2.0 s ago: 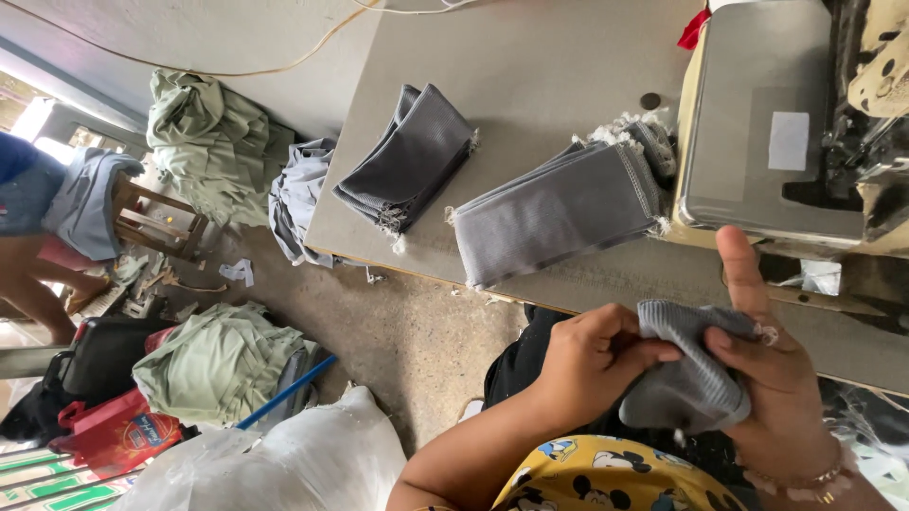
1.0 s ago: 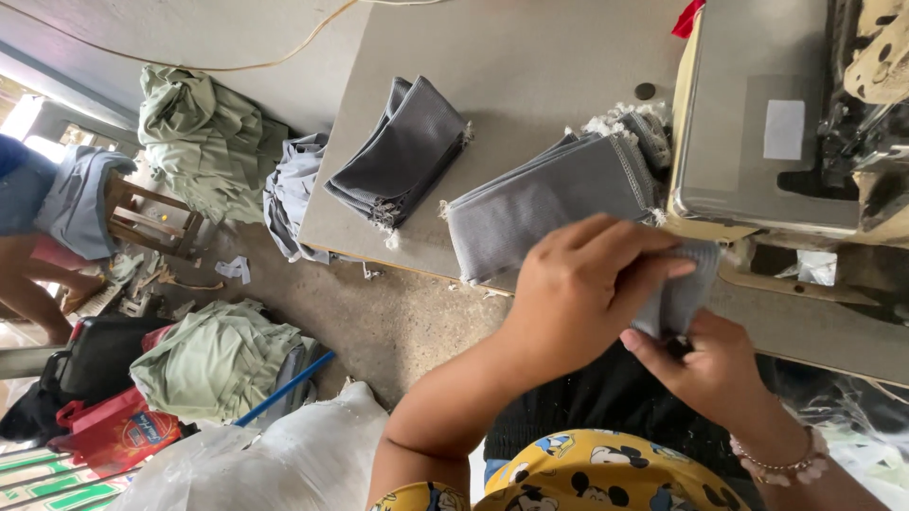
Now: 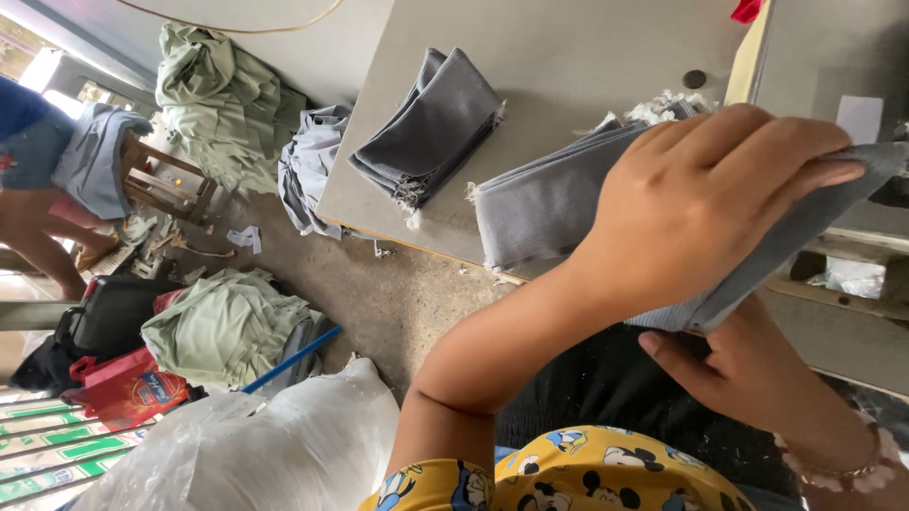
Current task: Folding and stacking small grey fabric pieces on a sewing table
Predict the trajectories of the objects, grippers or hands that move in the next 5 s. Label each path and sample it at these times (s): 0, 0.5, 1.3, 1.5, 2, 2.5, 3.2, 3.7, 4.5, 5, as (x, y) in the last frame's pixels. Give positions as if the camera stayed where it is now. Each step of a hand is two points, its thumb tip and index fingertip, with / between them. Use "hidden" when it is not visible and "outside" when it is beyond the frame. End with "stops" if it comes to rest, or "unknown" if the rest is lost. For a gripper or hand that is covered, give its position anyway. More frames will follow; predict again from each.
grey ribbed fabric piece: (760, 248) (685, 226) (546, 162) (432, 83) (422, 112) stops
grey ribbed fabric piece: (554, 203) (554, 203) (554, 203) (554, 203) (554, 203) (575, 190) (582, 200) (593, 195) (597, 309) (680, 326)
left hand: (841, 169)/(826, 142) (696, 144)/(683, 119) (414, 184)/(397, 173) (361, 146)/(341, 136) (492, 179)/(474, 159) (574, 182)/(561, 193) (585, 236)/(574, 229) (575, 234)/(547, 227) (508, 268)/(517, 290) (625, 364)/(633, 336)
right hand: (652, 340)/(657, 310) (700, 321)/(700, 316) (630, 133)/(619, 103) (514, 52)/(499, 43) (547, 87)/(510, 50) (596, 216)/(597, 163) (624, 241)/(607, 177) (645, 192)/(640, 158) (683, 299)/(664, 254) (749, 271)/(736, 258)

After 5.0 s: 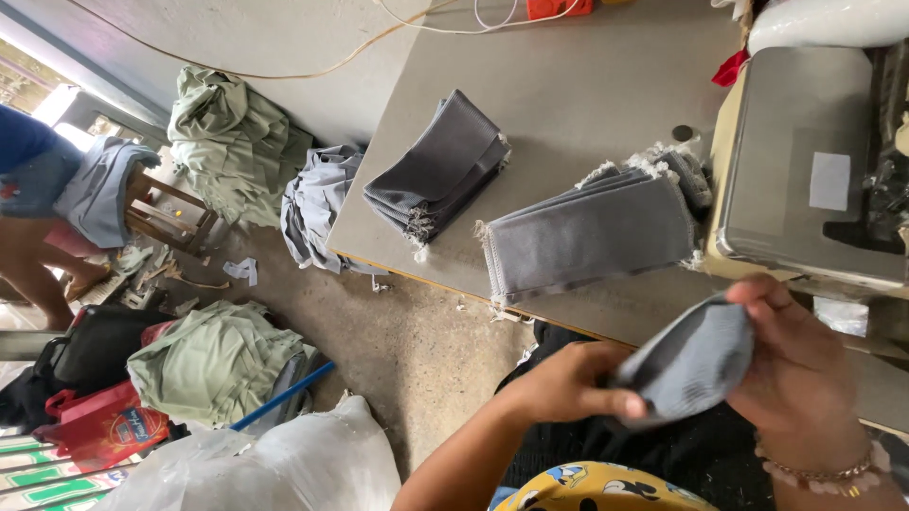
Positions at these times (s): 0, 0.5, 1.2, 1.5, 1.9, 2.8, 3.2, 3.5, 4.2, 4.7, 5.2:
grey ribbed fabric piece: (689, 362) (681, 414) outside outside outside (702, 373) (688, 355) (706, 357) (787, 370) (735, 367) (723, 366)
left hand: (637, 399)/(641, 373) (684, 389)/(659, 387) (757, 496)/(727, 490) (743, 469)/(722, 472) (763, 447)/(749, 438) (706, 371)/(688, 357) (690, 357)/(662, 329) (685, 376)/(660, 368) (699, 369)/(697, 380) (723, 376)/(707, 353) (709, 378)/(681, 362)
right hand: (750, 311)/(737, 298) (719, 388)/(671, 354) outside/(738, 495) (734, 489)/(700, 438) (750, 504)/(723, 461) (679, 388)/(697, 403) (723, 361)/(705, 360) (737, 341)/(747, 318) (872, 392)/(857, 331) (748, 383)/(749, 355) (749, 343)/(736, 328)

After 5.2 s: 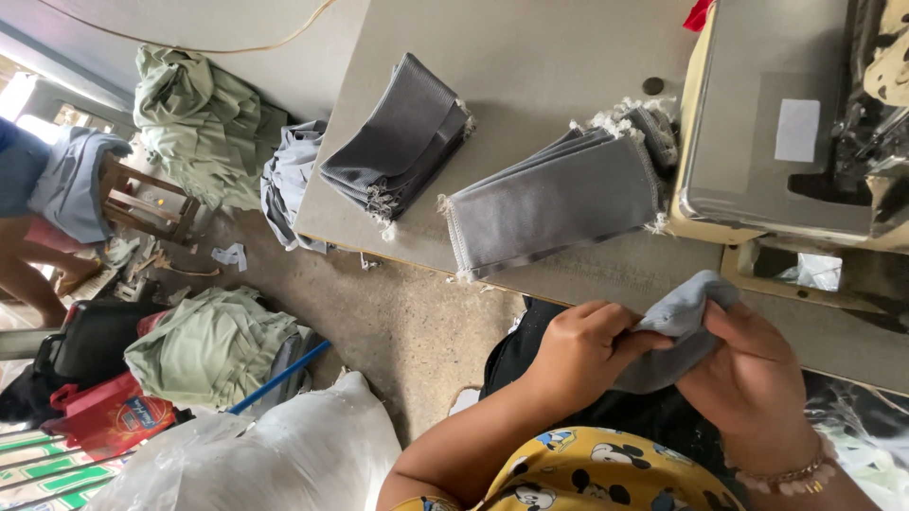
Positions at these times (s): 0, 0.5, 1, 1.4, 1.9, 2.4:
grey ribbed fabric piece: (679, 329) (630, 314) (428, 141) (359, 111) (388, 109) (342, 122)
left hand: (665, 342)/(639, 327) (598, 294)/(589, 291) (386, 252)/(363, 234) (368, 145)/(300, 96) (391, 147)/(363, 110) (550, 248)/(530, 233)
right hand: (710, 304)/(697, 289) (697, 322)/(719, 263) (477, 57)/(473, 26) (341, 65)/(329, 34) (416, 75)/(418, 65) (542, 146)/(528, 108)

